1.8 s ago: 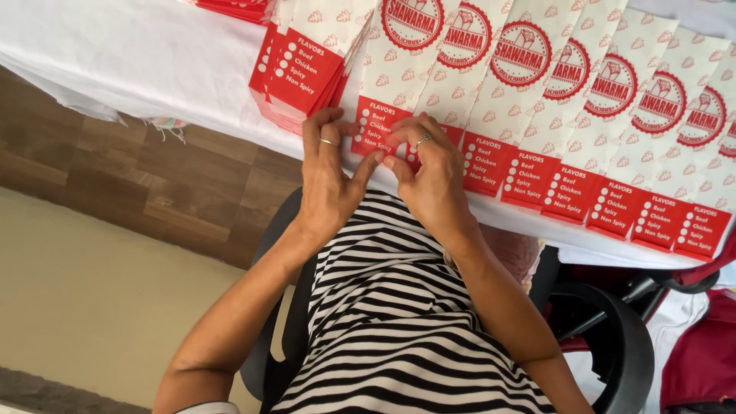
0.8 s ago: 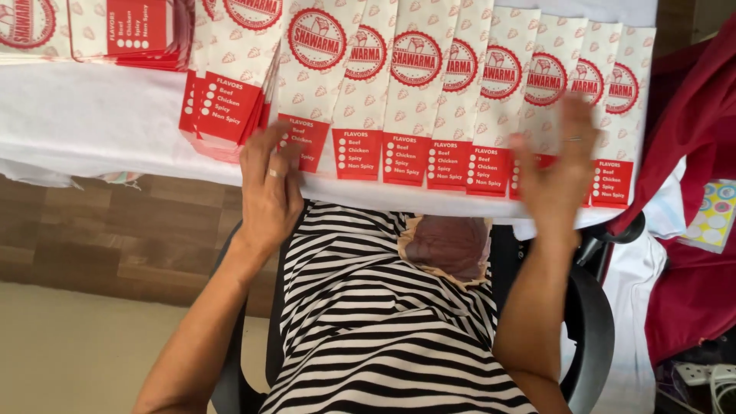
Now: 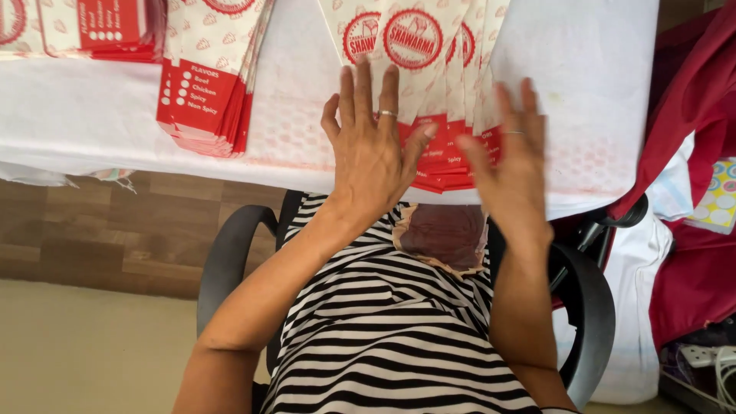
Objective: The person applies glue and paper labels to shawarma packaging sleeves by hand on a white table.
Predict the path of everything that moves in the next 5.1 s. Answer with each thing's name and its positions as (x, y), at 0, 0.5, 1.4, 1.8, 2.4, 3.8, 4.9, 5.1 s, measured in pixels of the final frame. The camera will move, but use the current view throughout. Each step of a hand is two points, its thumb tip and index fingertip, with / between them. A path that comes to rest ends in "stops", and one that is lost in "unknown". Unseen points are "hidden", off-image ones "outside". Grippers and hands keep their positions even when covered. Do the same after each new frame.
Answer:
bunch of red and white shawarma sleeves: (428, 80) (431, 86) (421, 81) (431, 70) (403, 40) (396, 62) (410, 68) (411, 72)
left hand: (438, 136)/(398, 78) (438, 248)/(430, 235) (386, 100)/(348, 66) (415, 86)/(381, 61) (385, 67)/(375, 42) (362, 67)/(380, 41) (380, 60)/(391, 42) (371, 62)/(387, 46)
right hand: (457, 146)/(493, 88) (443, 248)/(446, 233) (481, 98)/(511, 80) (429, 90)/(459, 57) (484, 40)/(466, 31) (491, 84)/(496, 88) (494, 103)/(507, 98) (493, 104)/(500, 97)

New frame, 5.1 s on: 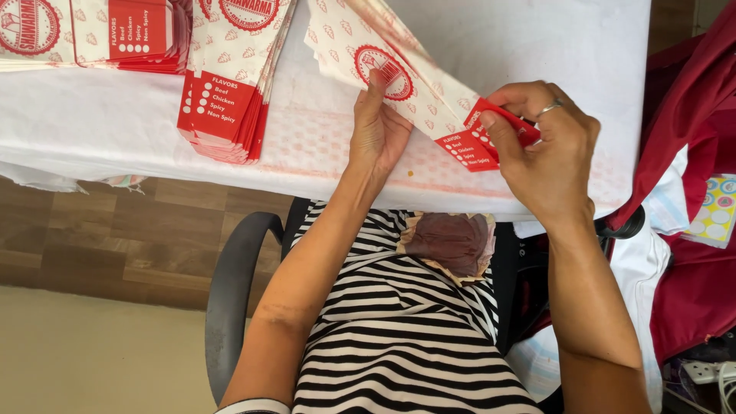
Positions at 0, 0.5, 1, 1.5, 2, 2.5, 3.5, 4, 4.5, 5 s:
bunch of red and white shawarma sleeves: (414, 83) (405, 86) (443, 108) (460, 108) (462, 114) (459, 114) (454, 123) stops
left hand: (377, 71)/(392, 57) (378, 76)/(392, 59) (367, 107)/(341, 61) (410, 134)/(383, 50) (410, 139)/(380, 70) (407, 138)/(380, 70) (408, 137)/(380, 71) (410, 137)/(380, 69) (410, 141)/(380, 73) (407, 142)/(379, 76)
right hand: (491, 109)/(497, 103) (489, 131)/(506, 87) (508, 149)/(534, 129) (513, 164)/(583, 93) (583, 138)/(586, 134) (538, 140)/(562, 129) (574, 164)/(564, 155) (550, 154)/(545, 145) (569, 136)/(579, 107) (554, 136)/(566, 109)

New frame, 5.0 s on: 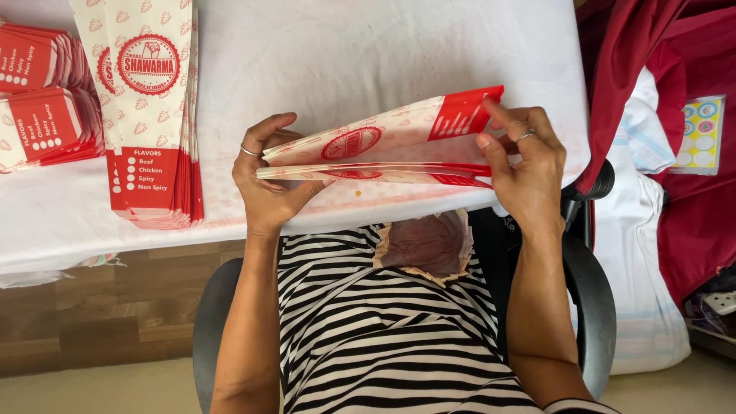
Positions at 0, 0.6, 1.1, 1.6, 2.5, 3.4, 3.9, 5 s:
right hand: (486, 130)/(488, 101) (510, 140)/(508, 133) (488, 116)/(497, 112) (483, 135)/(493, 125) (489, 146)/(495, 124) (480, 141)/(487, 125) (471, 124)/(478, 114) (502, 121)/(505, 108)

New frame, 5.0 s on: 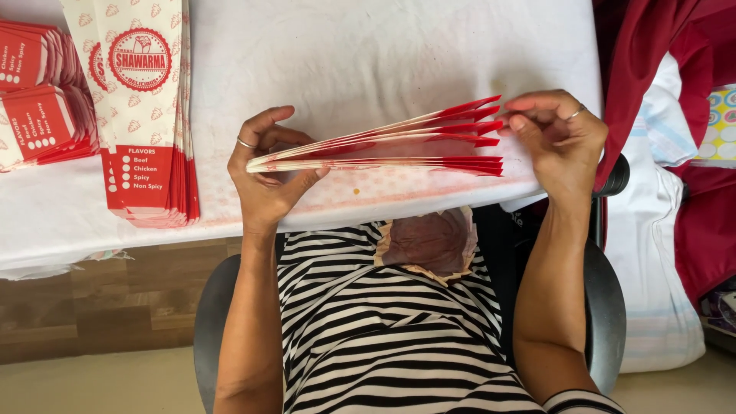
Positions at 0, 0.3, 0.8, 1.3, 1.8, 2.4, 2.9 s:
left hand: (336, 166)/(288, 113) (338, 166)/(290, 112) (329, 159)/(285, 109) (328, 157)/(285, 112) (322, 151)/(282, 111) (321, 148)/(282, 112) (324, 155)/(289, 118)
right hand: (508, 115)/(512, 102) (489, 124)/(498, 117) (485, 118)/(497, 111) (486, 133)/(495, 124) (492, 151)/(504, 141) (479, 193)/(509, 149) (481, 172)/(501, 153)

